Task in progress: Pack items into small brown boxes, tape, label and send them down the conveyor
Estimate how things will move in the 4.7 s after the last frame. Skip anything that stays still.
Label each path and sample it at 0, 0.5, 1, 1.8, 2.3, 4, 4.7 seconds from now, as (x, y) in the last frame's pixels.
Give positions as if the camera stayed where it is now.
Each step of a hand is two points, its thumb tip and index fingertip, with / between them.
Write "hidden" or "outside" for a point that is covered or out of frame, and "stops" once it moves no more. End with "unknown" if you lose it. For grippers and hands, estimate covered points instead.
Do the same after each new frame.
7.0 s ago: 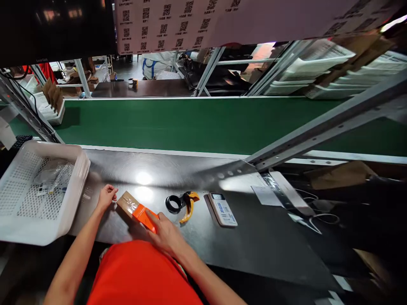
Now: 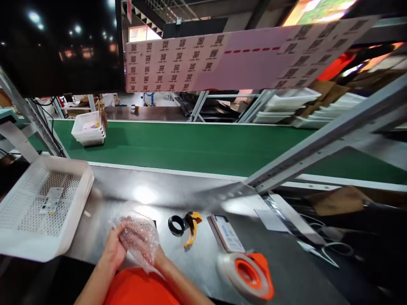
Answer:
small brown cardboard box: hidden (150, 229) (142, 230) (143, 230) (144, 230) (139, 240) (140, 234)
small item in clear bubble wrap: (137, 236) (131, 225) (134, 227) (141, 230) (147, 232) (140, 239) hidden
left hand: (128, 221)/(126, 219) (131, 227)/(132, 224) (131, 222)/(131, 223) (131, 222)/(132, 221) (146, 236)/(144, 235) (127, 250)/(132, 250) (134, 241)/(137, 242)

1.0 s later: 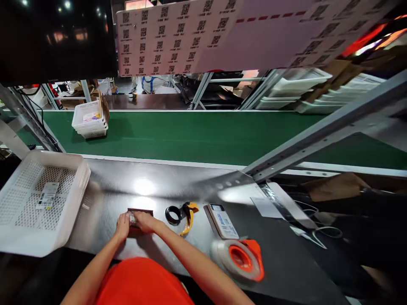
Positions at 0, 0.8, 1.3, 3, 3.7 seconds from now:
small brown cardboard box: (140, 221) (142, 221) (142, 221) (137, 230) (138, 225)
small item in clear bubble wrap: (132, 219) (139, 220) (145, 222) (139, 229) hidden
left hand: (129, 214)/(130, 214) (129, 213)/(131, 212) (145, 226)/(142, 225) (126, 240)/(131, 240) (133, 231)/(135, 232)
right hand: (138, 224)/(133, 221) (143, 224)/(142, 225) (150, 237)/(146, 228) (144, 242)/(140, 240) (140, 229)/(141, 226)

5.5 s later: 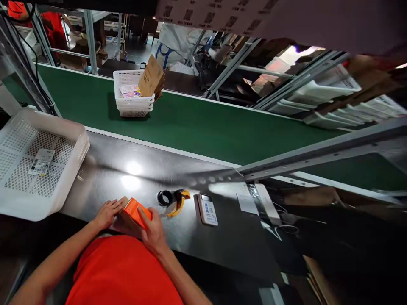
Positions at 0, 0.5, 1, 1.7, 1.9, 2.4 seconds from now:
left hand: (111, 213)/(125, 205) (123, 199)/(127, 208) (120, 196)/(122, 200) (117, 201)/(115, 194) (120, 200)/(121, 202) (138, 197)/(129, 204)
right hand: (146, 226)/(141, 208) (141, 227)/(134, 209) (135, 228)/(133, 210) (133, 224)/(131, 211) (136, 227)/(133, 213) (142, 237)/(138, 218)

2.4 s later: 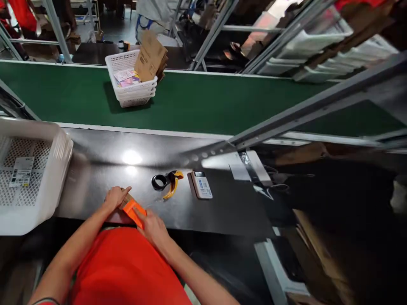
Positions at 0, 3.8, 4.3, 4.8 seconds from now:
small brown cardboard box: (126, 203) hidden (112, 187) (112, 187)
white shipping label: (22, 171) (26, 173) (28, 179) (102, 186)
stack of white baskets with goods and flat cartons: (132, 78) (62, 113) (56, 116) (56, 116)
left hand: (132, 187)/(125, 196) (29, 179)/(32, 174) (24, 181)/(19, 177) (92, 176)/(94, 174)
right hand: (141, 225)/(134, 208) (92, 127)/(92, 132) (103, 157)/(107, 157) (118, 176)/(115, 172)

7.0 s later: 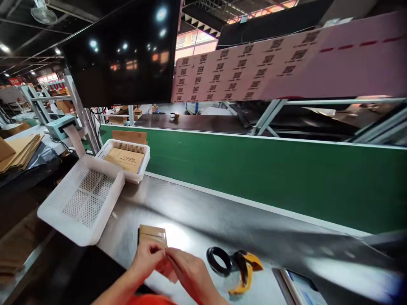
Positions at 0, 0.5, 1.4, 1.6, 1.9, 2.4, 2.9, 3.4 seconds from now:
small brown cardboard box: (153, 237) (153, 237) (149, 246) (149, 245) (150, 245) (150, 243) (149, 247) (147, 239)
white shipping label: (176, 277) (172, 273) (156, 244) (154, 243) (155, 245) (153, 243) (154, 249) (151, 237)

